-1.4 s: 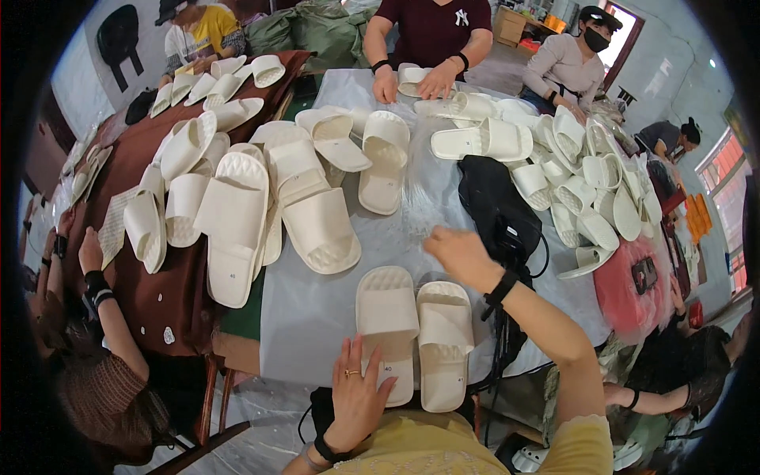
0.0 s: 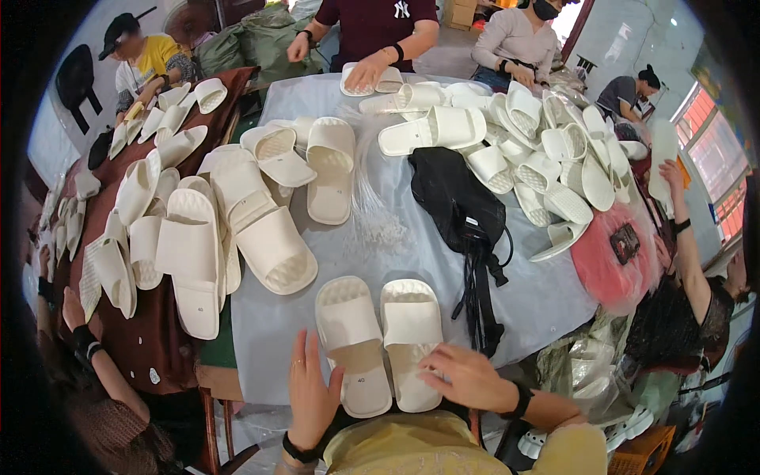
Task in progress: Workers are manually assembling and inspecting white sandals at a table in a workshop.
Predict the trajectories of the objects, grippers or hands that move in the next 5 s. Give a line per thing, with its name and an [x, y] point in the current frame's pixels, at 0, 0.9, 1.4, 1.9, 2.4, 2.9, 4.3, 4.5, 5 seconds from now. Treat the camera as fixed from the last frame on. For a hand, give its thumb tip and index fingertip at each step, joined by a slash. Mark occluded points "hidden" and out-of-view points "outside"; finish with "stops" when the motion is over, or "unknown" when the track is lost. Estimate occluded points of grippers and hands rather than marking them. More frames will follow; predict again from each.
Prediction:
white slide sandal: [353, 344] [559, 208] hidden hidden hidden hidden hidden hidden hidden
white slide sandal: [412, 342] [601, 190] hidden hidden hidden hidden hidden hidden hidden
white slide sandal: [241, 196] [241, 196] [238, 197] [320, 291] [361, 326] [355, 362] [354, 347] stops
white slide sandal: [273, 246] [273, 246] [280, 248] [377, 339] [411, 379] [470, 353] [417, 335] stops
left hand: [340, 370]/[314, 337] [326, 356]/[316, 324] [288, 262]/[270, 214] [398, 383]/[376, 332] [347, 355]/[340, 302] [338, 376]/[352, 326] [435, 387]/[457, 384] [369, 346]/[391, 342] [356, 396]/[371, 389]
right hand: [427, 383]/[419, 352] [567, 224]/[584, 201] [491, 324]/[484, 301] [413, 380]/[423, 325] [463, 391]/[448, 361] [482, 308]/[463, 314] [475, 435]/[479, 426] [467, 429]/[469, 425] [473, 389]/[463, 391]

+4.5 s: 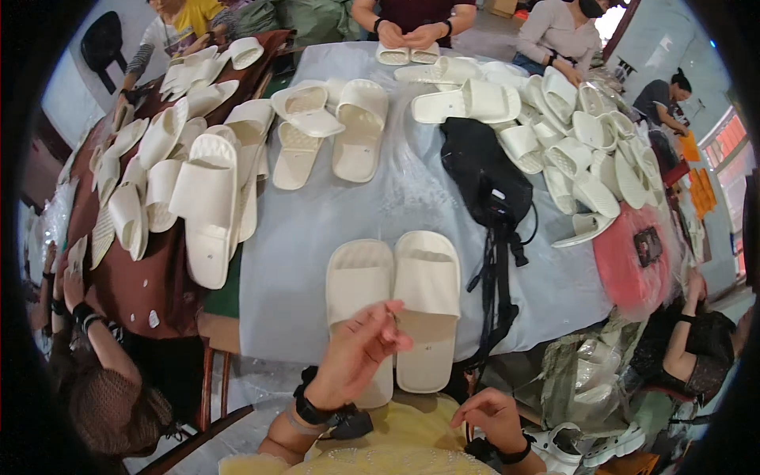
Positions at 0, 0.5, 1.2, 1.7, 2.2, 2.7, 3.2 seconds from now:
white slide sandal: [426, 309] [426, 309] [426, 309] [425, 306] [423, 308] [429, 327] [429, 327]
left hand: [375, 307]/[399, 307] [355, 361]/[371, 356] [415, 356]/[424, 352] [418, 326]/[423, 323] [415, 337]/[419, 323] [360, 325]/[372, 324] [361, 307]/[368, 300]
right hand: [465, 412]/[467, 408] [477, 370]/[467, 371] [427, 366]/[411, 372] [454, 254]/[453, 249] [432, 225]/[420, 231] [369, 255]/[368, 256] [360, 254]/[354, 263]

